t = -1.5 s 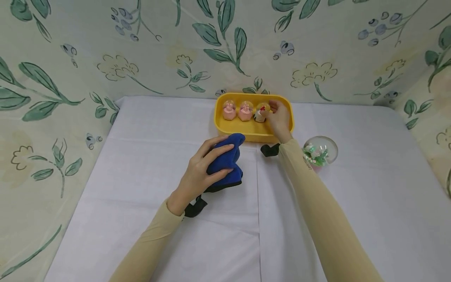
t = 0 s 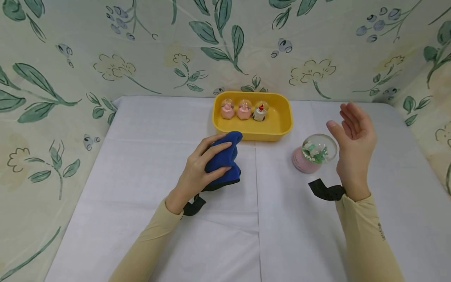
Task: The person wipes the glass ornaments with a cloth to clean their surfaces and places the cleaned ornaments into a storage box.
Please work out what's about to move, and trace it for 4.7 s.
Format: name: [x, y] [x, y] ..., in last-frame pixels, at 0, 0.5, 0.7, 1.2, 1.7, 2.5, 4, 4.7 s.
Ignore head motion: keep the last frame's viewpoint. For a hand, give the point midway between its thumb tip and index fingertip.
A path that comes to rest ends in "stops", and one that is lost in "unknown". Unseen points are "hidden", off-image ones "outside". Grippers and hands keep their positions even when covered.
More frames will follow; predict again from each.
blue cleaning cloth: [223, 160] [223, 159] [223, 159] [223, 160] [223, 160] [222, 159] [225, 151] [247, 153]
large snow globe with pink base: [314, 154] [314, 154] [314, 154] [315, 153] [315, 153] [317, 144] [267, 159] [260, 160]
left hand: [233, 157] [233, 157] [233, 157] [233, 158] [233, 158] [232, 156] [234, 143] [261, 161]
right hand: [343, 112] [345, 139] [339, 147] [320, 159] [316, 160] [317, 151] [280, 158] [273, 160]

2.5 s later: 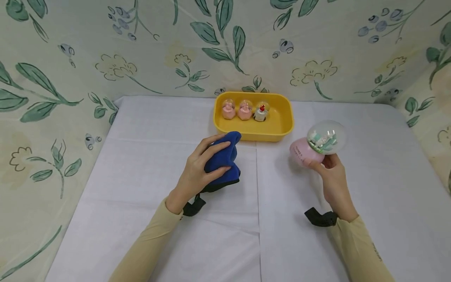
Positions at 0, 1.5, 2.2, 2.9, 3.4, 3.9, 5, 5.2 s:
blue cleaning cloth: [223, 160] [225, 152] [247, 153] [242, 152] [245, 151] [238, 151] stops
large snow globe with pink base: [318, 145] [267, 159] [260, 160] [254, 160] [259, 157] [250, 158] stops
left hand: [232, 157] [234, 143] [262, 161] [253, 157] [256, 161] [249, 158] stops
right hand: [317, 152] [281, 158] [274, 161] [270, 162] [274, 155] [270, 160] stops

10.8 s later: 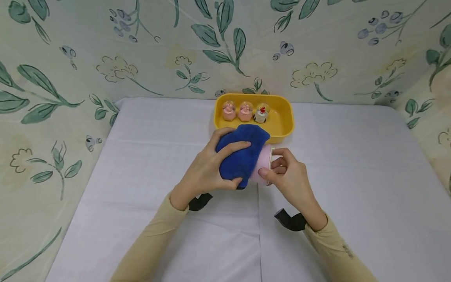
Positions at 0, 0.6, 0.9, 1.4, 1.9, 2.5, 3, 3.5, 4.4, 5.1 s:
blue cleaning cloth: [240, 155] [238, 154] [240, 155] [235, 155] [240, 149] [228, 142] [220, 139] [216, 142] [233, 152] [241, 153]
large snow globe with pink base: [250, 161] [247, 161] [250, 161] [245, 162] [252, 157] [259, 153] [267, 144] [270, 148] [275, 155] [263, 159]
left hand: [249, 163] [247, 162] [248, 162] [244, 161] [249, 160] [239, 149] [227, 140] [224, 142] [241, 149] [253, 156]
right hand: [267, 161] [264, 166] [266, 161] [262, 168] [268, 159] [274, 160] [281, 153] unknown

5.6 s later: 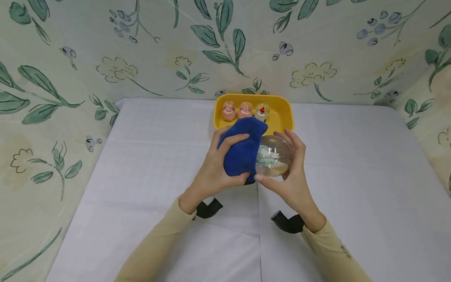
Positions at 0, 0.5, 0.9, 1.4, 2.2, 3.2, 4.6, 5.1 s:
large snow globe with pink base: [263, 157] [260, 157] [260, 157] [255, 158] [252, 159] [254, 157] [251, 159] [255, 157]
right hand: [274, 154] [270, 157] [270, 152] [266, 160] [265, 162] [266, 159] [264, 163] [265, 156]

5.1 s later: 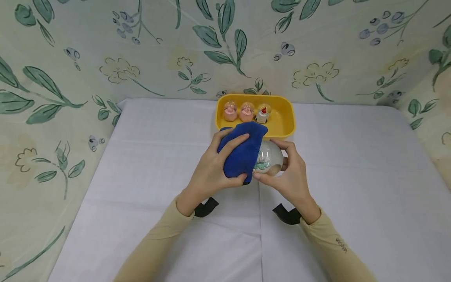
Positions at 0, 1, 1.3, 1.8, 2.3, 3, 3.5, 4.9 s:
blue cleaning cloth: [241, 152] [240, 153] [234, 151] [239, 151] [238, 149] [241, 151] [233, 156] [217, 158]
large snow globe with pink base: [256, 157] [258, 157] [253, 158] [258, 157] [257, 155] [259, 156] [252, 162] [274, 152]
left hand: [251, 157] [250, 158] [246, 154] [250, 156] [249, 153] [251, 157] [244, 157] [226, 158]
right hand: [266, 156] [268, 158] [266, 159] [269, 158] [269, 156] [267, 156] [264, 166] [281, 145]

